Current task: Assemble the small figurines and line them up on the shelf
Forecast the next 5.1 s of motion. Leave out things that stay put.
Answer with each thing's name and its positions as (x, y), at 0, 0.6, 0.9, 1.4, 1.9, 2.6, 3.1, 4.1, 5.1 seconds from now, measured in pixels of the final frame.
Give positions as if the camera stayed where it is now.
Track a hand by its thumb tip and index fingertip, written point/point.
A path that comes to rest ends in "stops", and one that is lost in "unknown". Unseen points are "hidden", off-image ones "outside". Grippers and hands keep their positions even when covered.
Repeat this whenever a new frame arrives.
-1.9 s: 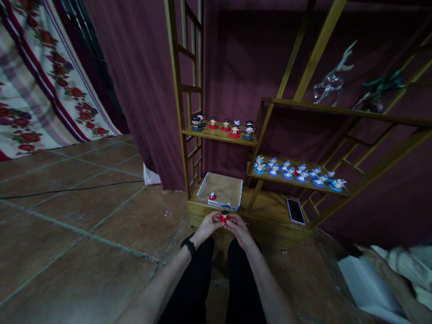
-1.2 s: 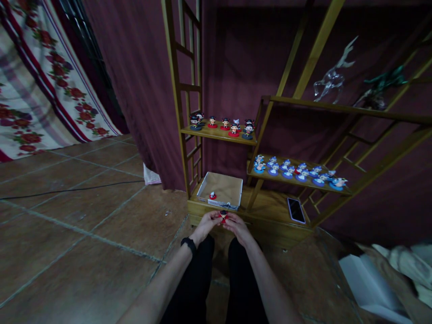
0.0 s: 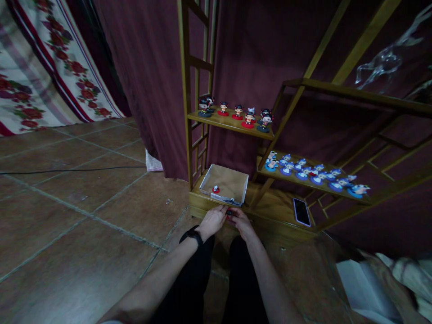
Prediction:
black-haired figurine on red base: (229, 213) (231, 215) (231, 215) (228, 214) (226, 214) (226, 214) (226, 213) (220, 183) (214, 177)
left hand: (228, 216)/(231, 209) (225, 217)/(231, 209) (225, 217)/(231, 210) (225, 217)/(230, 209) (227, 215)/(227, 213) (224, 214)/(222, 217) (227, 214)/(227, 213) (222, 184)/(220, 182) (216, 175)/(214, 175)
right hand: (229, 217)/(231, 211) (230, 218)/(231, 211) (230, 219)/(231, 211) (229, 218)/(231, 212) (229, 215)/(230, 213) (228, 214)/(228, 212) (227, 213)/(229, 214) (222, 184)/(221, 184) (215, 188)/(212, 185)

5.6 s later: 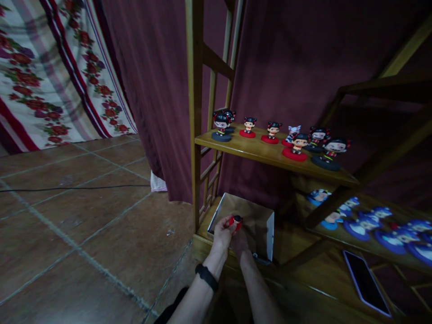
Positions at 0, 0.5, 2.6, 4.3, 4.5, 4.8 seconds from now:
black-haired figurine on red base: (235, 221) (236, 221) (234, 220) (236, 231) (237, 236) (236, 238)
left hand: (239, 221)/(235, 216) (239, 222)/(235, 217) (237, 221)/(234, 217) (239, 233)/(238, 229) (240, 237)/(239, 233) (238, 241)/(239, 238)

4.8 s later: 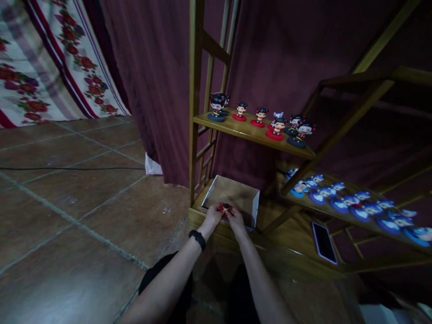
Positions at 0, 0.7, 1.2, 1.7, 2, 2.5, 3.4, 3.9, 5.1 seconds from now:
left hand: (227, 211)/(228, 209) (222, 209)/(225, 206) (221, 212)/(224, 205) (220, 213)/(222, 207) (221, 214)/(224, 207) (222, 212)/(224, 208) (228, 207)/(226, 206) (231, 204)/(230, 208) (225, 199)/(226, 205)
right hand: (226, 211)/(224, 206) (224, 209)/(224, 204) (223, 210)/(224, 203) (222, 212)/(223, 205) (224, 213)/(225, 205) (224, 212)/(225, 206) (233, 202)/(228, 204) (235, 205)/(230, 206) (225, 205)/(224, 203)

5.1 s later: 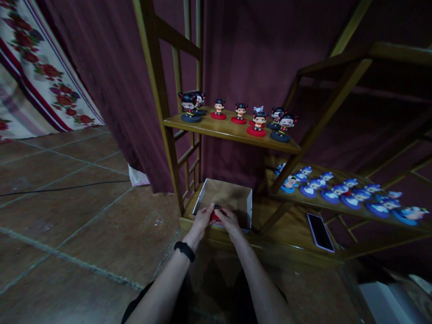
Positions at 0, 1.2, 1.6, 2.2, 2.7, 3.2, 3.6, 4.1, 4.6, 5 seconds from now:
left hand: (216, 204)/(217, 211) (221, 206)/(222, 212) (225, 211)/(227, 211) (227, 218)/(228, 212) (225, 213)/(226, 209) (220, 209)/(222, 209) stops

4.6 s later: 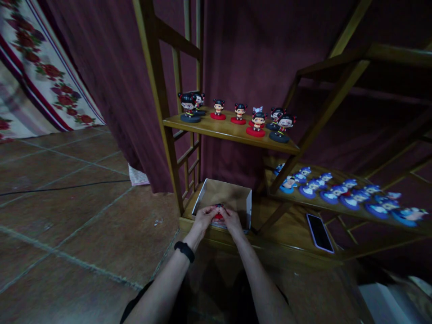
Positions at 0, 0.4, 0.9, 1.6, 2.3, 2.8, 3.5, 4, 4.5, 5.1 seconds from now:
black-haired figurine on red base: (219, 212) (219, 211) (218, 211) (219, 213) (219, 213) (219, 212) (219, 216) (222, 228) (219, 248) (216, 253)
left hand: (220, 209)/(220, 209) (219, 209)/(220, 210) (219, 209)/(219, 209) (221, 212)/(219, 211) (221, 214)/(221, 212) (221, 214)/(222, 212) (222, 216)/(220, 217) (224, 229)/(221, 228) (221, 243)/(217, 245) (219, 249)/(215, 251)

